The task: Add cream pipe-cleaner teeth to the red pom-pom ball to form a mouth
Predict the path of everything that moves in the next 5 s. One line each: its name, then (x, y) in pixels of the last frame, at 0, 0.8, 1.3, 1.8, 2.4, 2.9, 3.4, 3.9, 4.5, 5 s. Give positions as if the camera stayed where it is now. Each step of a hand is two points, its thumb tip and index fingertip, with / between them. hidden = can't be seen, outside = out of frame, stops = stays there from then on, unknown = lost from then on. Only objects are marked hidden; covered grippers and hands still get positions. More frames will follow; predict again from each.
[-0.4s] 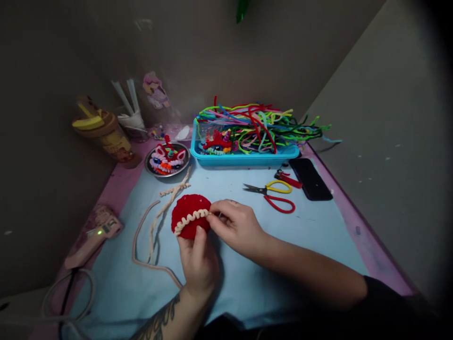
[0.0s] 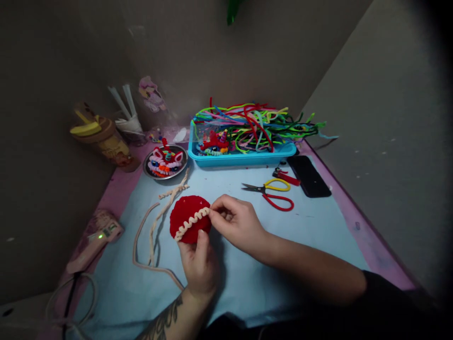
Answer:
red pom-pom ball: (190, 218) (186, 219) (185, 203) (188, 193) (191, 197) (194, 199) (189, 197) (194, 198) (196, 200) (189, 200)
cream zigzag pipe-cleaner teeth: (192, 220) (187, 222) (193, 214) (188, 187) (192, 194) (194, 195) (189, 191) (193, 191) (195, 192) (189, 195)
left hand: (199, 227)/(185, 212) (206, 219)/(188, 208) (210, 214)/(193, 205) (203, 198)/(187, 191) (195, 193)/(190, 186) (200, 196)/(195, 189) (200, 197)/(194, 189) (208, 201)/(197, 192) (209, 199)/(200, 192) (190, 194)/(185, 190)
right hand: (213, 214)/(211, 217) (209, 216)/(205, 220) (215, 213)/(211, 217) (211, 202)/(205, 204) (207, 210)/(207, 206) (214, 201)/(212, 201) (211, 207)/(206, 201) (213, 204)/(205, 206) (212, 203)/(207, 205) (209, 201)/(208, 201)

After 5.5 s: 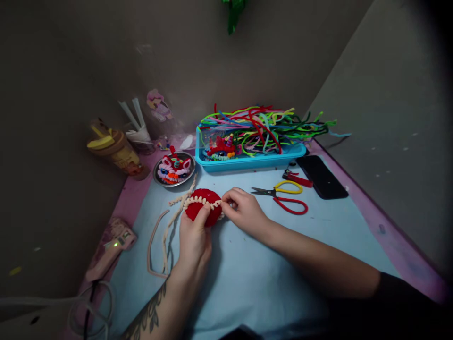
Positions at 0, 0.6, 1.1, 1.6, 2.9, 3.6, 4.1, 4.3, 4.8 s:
red pom-pom ball: (203, 207) (202, 206) (197, 203) (199, 205) (199, 206) (200, 205) (200, 204) (198, 204) (181, 212)
cream zigzag pipe-cleaner teeth: (202, 200) (201, 201) (197, 198) (199, 199) (197, 199) (198, 199) (200, 196) (197, 196) (180, 201)
left hand: (211, 203)/(204, 194) (201, 202)/(199, 196) (192, 197)/(188, 195) (195, 198)/(194, 196) (191, 199)/(189, 195) (211, 205)/(200, 197) (218, 207)/(198, 197) (215, 207)/(195, 197) (186, 204)/(182, 199)
right hand: (224, 203)/(223, 207) (217, 202)/(218, 202) (218, 206)/(217, 206) (215, 203)/(218, 206) (216, 215)/(208, 208) (217, 209)/(213, 210) (220, 207)/(217, 211) (221, 209)/(214, 211) (176, 167)/(171, 159)

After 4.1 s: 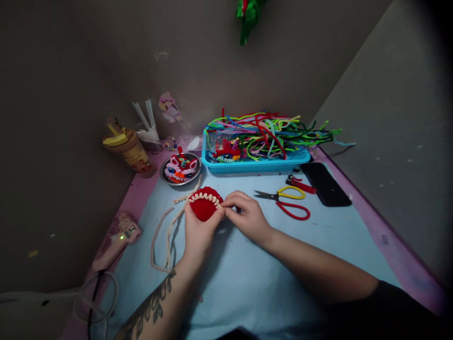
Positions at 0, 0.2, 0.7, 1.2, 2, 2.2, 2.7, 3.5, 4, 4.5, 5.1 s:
red pom-pom ball: (205, 203) (203, 203) (187, 210) (183, 209) (188, 211) (189, 212) (189, 213) (190, 211) (187, 209) (199, 205) (201, 208)
cream zigzag pipe-cleaner teeth: (205, 195) (203, 195) (187, 199) (184, 200) (187, 201) (188, 202) (188, 202) (190, 201) (187, 200) (198, 202) (200, 202)
left hand: (222, 207)/(203, 196) (220, 207)/(200, 196) (193, 202)/(188, 197) (185, 202)/(184, 196) (190, 203)/(191, 199) (191, 204)/(191, 200) (191, 204)/(191, 200) (192, 204)/(190, 199) (192, 202)/(187, 196) (211, 209)/(200, 194) (214, 209)/(207, 198)
right hand: (224, 207)/(221, 211) (225, 209)/(218, 211) (184, 167)/(179, 159) (173, 150)/(172, 152) (182, 156)/(178, 159) (181, 154)/(176, 157) (180, 154)/(175, 156) (179, 157)/(172, 160) (203, 174)/(196, 175) (216, 210)/(211, 211) (219, 207)/(213, 211)

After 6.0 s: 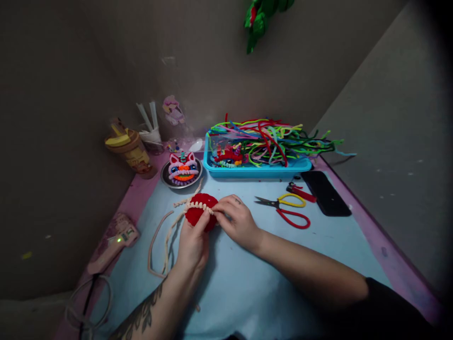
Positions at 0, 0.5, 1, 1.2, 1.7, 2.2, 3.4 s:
red pom-pom ball: (202, 211) (200, 209) (199, 207) (199, 206) (196, 208) (190, 204) (194, 205)
cream zigzag pipe-cleaner teeth: (200, 205) (199, 204) (199, 204) (199, 204) (195, 204) (191, 195) (195, 200)
left hand: (209, 210)/(205, 202) (207, 208)/(203, 200) (212, 208)/(203, 199) (204, 204)/(198, 197) (198, 203)/(194, 198) (182, 194)/(181, 195) (187, 202)/(185, 197)
right hand: (216, 210)/(210, 212) (215, 214)/(209, 217) (213, 209)/(214, 210) (219, 204)/(217, 204) (217, 212)/(205, 206) (209, 221)/(200, 199) (214, 213)/(211, 208)

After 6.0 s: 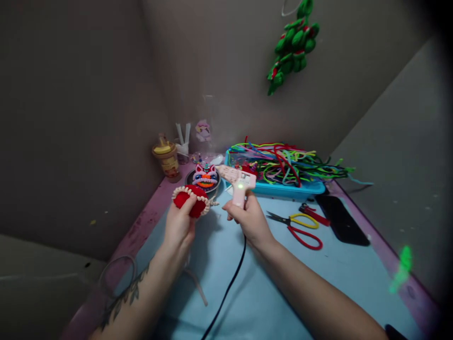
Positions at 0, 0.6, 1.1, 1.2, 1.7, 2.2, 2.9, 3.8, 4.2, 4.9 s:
red pom-pom ball: (191, 200) (210, 204) (212, 203) (213, 203) (214, 205) (213, 206) (216, 206) (216, 206) (214, 206) (212, 205)
cream zigzag pipe-cleaner teeth: (193, 195) (212, 199) (213, 200) (214, 200) (215, 199) (215, 199) (218, 201) (217, 200) (216, 199) (214, 198)
pink hot glue gun: (238, 180) (241, 190) (240, 192) (240, 192) (236, 195) (231, 198) (244, 187) (244, 187) (243, 186) (231, 198)
left hand: (198, 195)/(191, 190) (219, 201)/(211, 197) (220, 203)/(215, 197) (221, 203)/(216, 198) (222, 205)/(216, 199) (222, 203)/(217, 200) (225, 207)/(215, 199) (231, 212)/(214, 201) (225, 209)/(212, 201) (223, 206)/(214, 201)
right hand: (225, 204)/(234, 198) (224, 208)/(228, 209) (225, 209)/(227, 210) (225, 209)/(226, 210) (225, 208)/(225, 209) (224, 213)/(224, 213) (229, 206)/(229, 204) (227, 205)/(230, 207) (228, 204)/(230, 206) (224, 210)/(225, 208)

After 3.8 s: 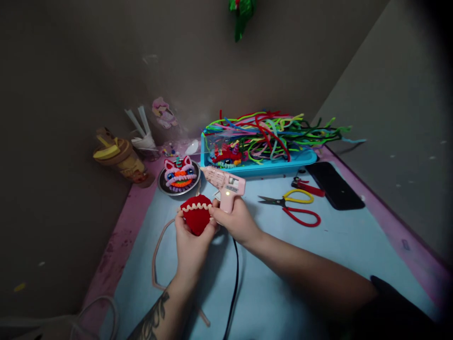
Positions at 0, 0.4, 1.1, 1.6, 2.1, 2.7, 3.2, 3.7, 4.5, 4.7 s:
red pom-pom ball: (197, 213) (195, 214) (191, 214) (192, 214) (192, 213) (181, 213) (187, 213) (191, 218) (181, 212) (180, 211)
cream zigzag pipe-cleaner teeth: (197, 206) (195, 204) (192, 204) (192, 204) (193, 203) (182, 205) (187, 208) (192, 212) (181, 214) (178, 218)
pink hot glue gun: (225, 183) (224, 182) (213, 200) (213, 200) (214, 197) (221, 192) (217, 209) (221, 201) (230, 208) (228, 219)
left hand: (216, 217)/(193, 207) (208, 214)/(191, 206) (204, 213)/(194, 206) (203, 213)/(195, 205) (206, 214)/(195, 206) (190, 209)/(182, 201) (192, 211)/(186, 202) (198, 215)/(189, 207) (186, 215)/(181, 200) (182, 220)/(179, 200)
right hand: (209, 210)/(214, 210) (210, 208)/(213, 209) (208, 215)/(209, 212) (209, 215)/(208, 212) (208, 215)/(204, 202) (211, 218)/(212, 217) (202, 225)/(201, 207) (207, 214)/(202, 195) (216, 225)/(207, 208) (217, 235)/(216, 228)

